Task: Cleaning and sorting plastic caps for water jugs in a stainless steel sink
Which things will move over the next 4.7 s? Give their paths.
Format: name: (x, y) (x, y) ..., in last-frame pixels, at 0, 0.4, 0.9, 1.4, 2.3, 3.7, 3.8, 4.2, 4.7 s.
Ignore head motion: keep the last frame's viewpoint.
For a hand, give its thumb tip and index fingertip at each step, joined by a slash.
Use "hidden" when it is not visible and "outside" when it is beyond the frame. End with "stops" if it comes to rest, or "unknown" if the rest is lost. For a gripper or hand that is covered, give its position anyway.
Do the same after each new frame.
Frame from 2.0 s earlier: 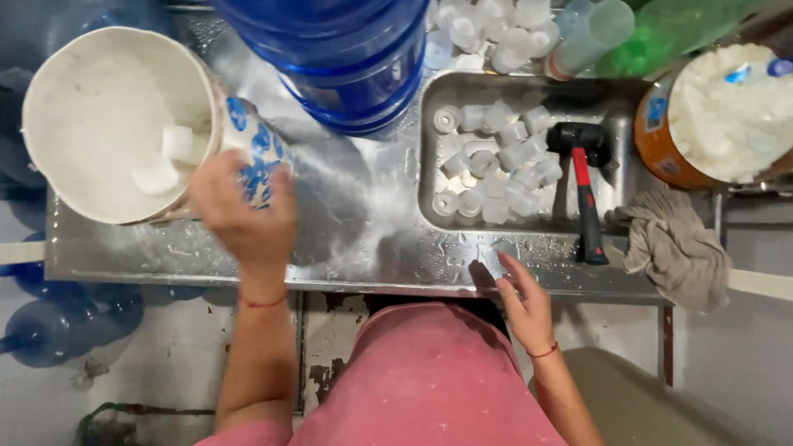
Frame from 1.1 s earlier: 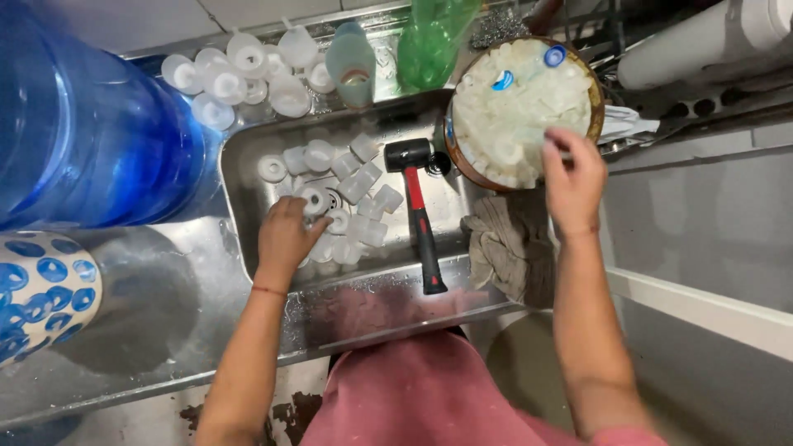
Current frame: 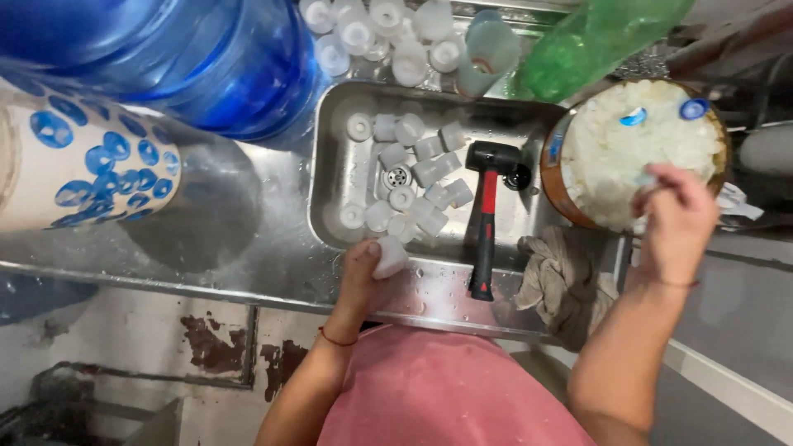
translucent white jug cap: (389, 256) (369, 261) (292, 287) outside hidden hidden hidden hidden hidden
translucent white jug cap: (352, 216) (352, 216) (352, 216) (352, 216) hidden (364, 262) (350, 263) (290, 281) (222, 274)
small white cap plug: (646, 181) (378, 280) (199, 288) outside hidden hidden hidden hidden hidden
left hand: (378, 246)/(383, 265) (358, 237)/(378, 255) (293, 268)/(315, 274) outside (346, 214)/(346, 219) (342, 255)/(362, 273) (332, 256)/(346, 276) (273, 274)/(287, 293) (155, 280)/(194, 287)
right hand: (643, 190)/(646, 168) (382, 286)/(383, 271) (273, 301)/(276, 276) (273, 303)/(276, 271) (479, 308)/(489, 292) (354, 288)/(359, 268) (329, 298)/(353, 252) (241, 316)/(238, 273) (230, 305)/(223, 261)

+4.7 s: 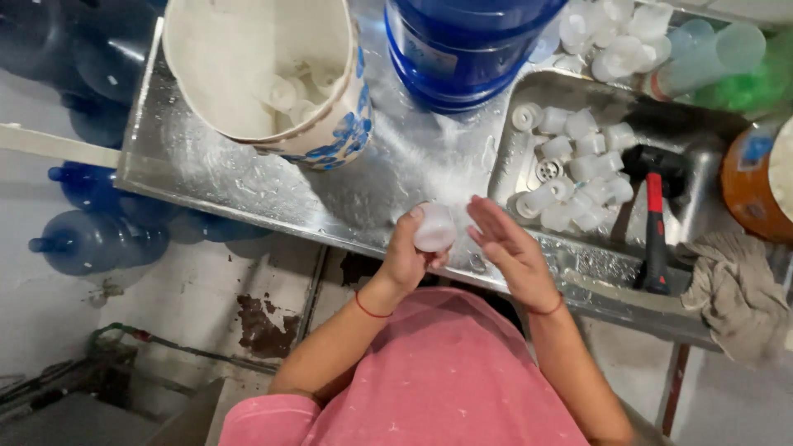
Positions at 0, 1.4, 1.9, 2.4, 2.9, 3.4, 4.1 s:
translucent white jug cap: (558, 190) (539, 188) (577, 186) (607, 216) (535, 235) (511, 245) (483, 249)
left hand: (421, 215)/(445, 229) (530, 187)/(526, 189) (584, 202)/(566, 200) (615, 205)/(597, 230) (544, 224)/(528, 243) (511, 219)/(518, 244) (483, 229)/(488, 253)
right hand: (481, 250)/(481, 207) outside/(790, 257) outside outside outside (708, 239)/(717, 225) (492, 264)/(513, 246)

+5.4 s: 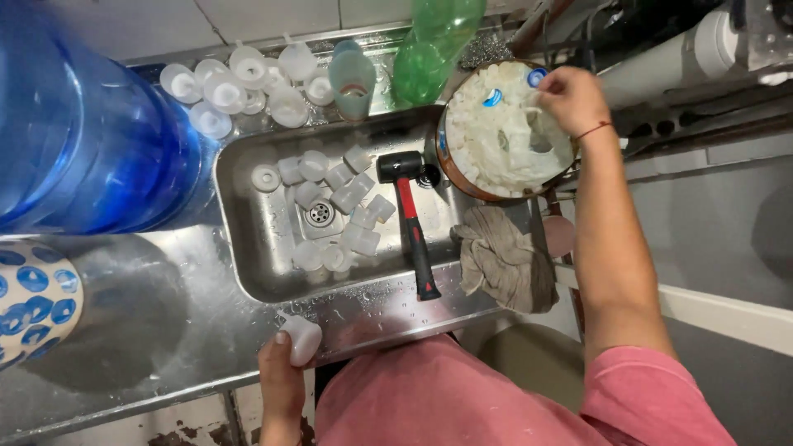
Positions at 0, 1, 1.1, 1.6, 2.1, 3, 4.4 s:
translucent white jug cap: (300, 338) (326, 326) (322, 326) (288, 337) (267, 322) (161, 398) hidden
small white cap plug: hidden (543, 104) (548, 101) (543, 97) (295, 323) hidden hidden
left hand: (280, 334)/(304, 333) (314, 319)/(330, 334) (307, 319)/(323, 336) (269, 332)/(287, 350) (244, 302)/(278, 306) (165, 381)/(186, 396) (273, 207)/(266, 209)
right hand: (543, 96)/(542, 90) (541, 111)/(542, 99) (544, 109)/(545, 98) (537, 105)/(531, 90) (300, 326)/(294, 309) (145, 415)/(135, 388) (557, 186)/(554, 175)

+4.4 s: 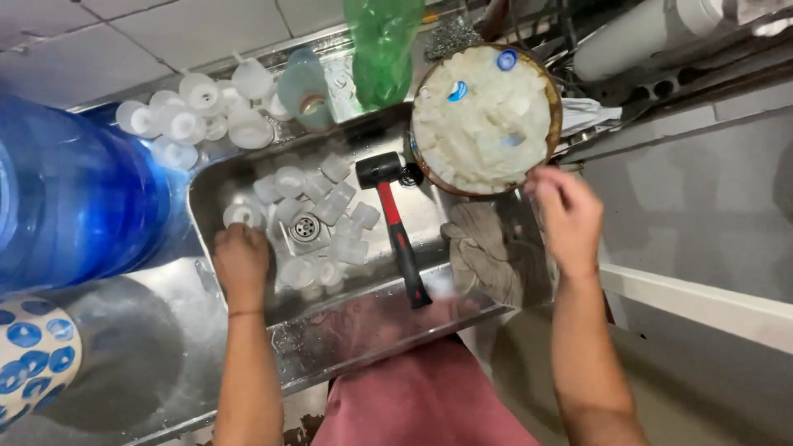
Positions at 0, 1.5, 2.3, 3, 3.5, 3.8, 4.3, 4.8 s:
translucent white jug cap: (242, 217) (289, 338) outside hidden hidden hidden hidden hidden
translucent white jug cap: (289, 211) (289, 211) (289, 211) (289, 211) (289, 211) (273, 227) (293, 302) (297, 323)
left hand: (252, 233)/(246, 236) (269, 321)/(299, 321) (150, 435)/(189, 424) outside (299, 222)/(287, 215) (277, 247)/(278, 231) (304, 310)/(296, 319) (266, 318)/(305, 310)
right hand: (536, 183)/(531, 172) (315, 352)/(311, 344) outside (311, 407)/(311, 383) (446, 382)/(448, 357) (522, 227)/(518, 211) (538, 91)/(533, 81) (534, 114)/(540, 106)

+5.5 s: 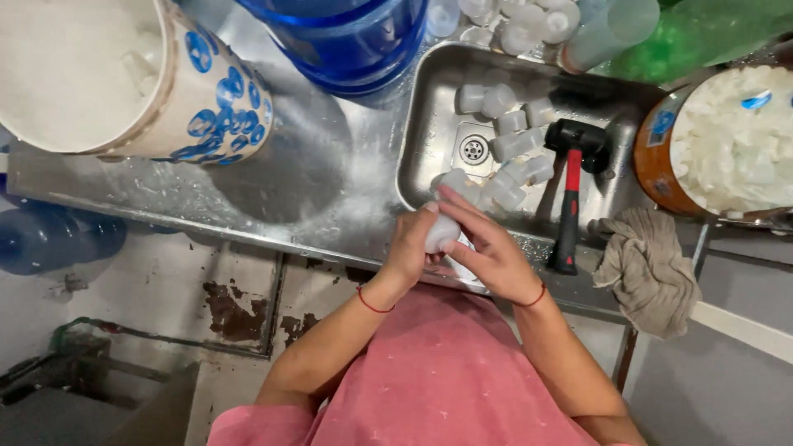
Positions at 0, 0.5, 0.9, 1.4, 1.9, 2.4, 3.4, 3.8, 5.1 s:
translucent white jug cap: (441, 232) (340, 235) outside hidden hidden hidden hidden hidden hidden
translucent white jug cap: (471, 99) (471, 99) (471, 99) (471, 99) (468, 103) (448, 208) (511, 212) (481, 219) (375, 225)
small white cap plug: hidden hidden hidden hidden hidden hidden (761, 188) (492, 232) (375, 228)
left hand: (436, 204)/(448, 234) (341, 207)/(368, 229) (34, 109)/outside (439, 141)/(443, 119) (465, 117)/(462, 91) (474, 213)/(444, 194) (510, 194)/(499, 202) (476, 192)/(482, 199) (366, 196)/(389, 218)
right hand: (444, 243)/(442, 205) (341, 238)/(335, 215) (401, 253)/(406, 223) (513, 301)/(515, 282) (724, 263)/(727, 250) outside (759, 194)/(760, 175) (493, 241)/(497, 231) (390, 238)/(389, 203)

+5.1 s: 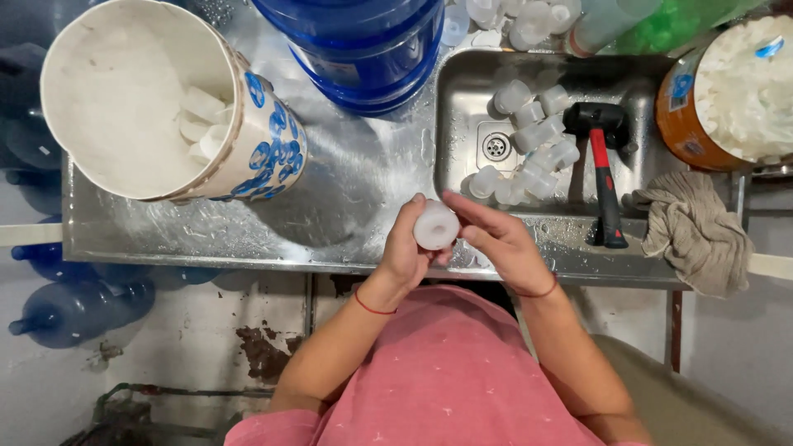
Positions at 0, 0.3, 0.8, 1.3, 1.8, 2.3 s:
translucent white jug cap: (436, 227) (442, 232) (433, 257) (404, 402) outside outside
left hand: (426, 200)/(449, 218) (423, 202)/(449, 222) (418, 242)/(438, 281) (391, 392)/(412, 378) outside outside
right hand: (458, 235)/(450, 202) (461, 266)/(467, 218) (440, 280)/(445, 237) (423, 407)/(384, 399) outside outside

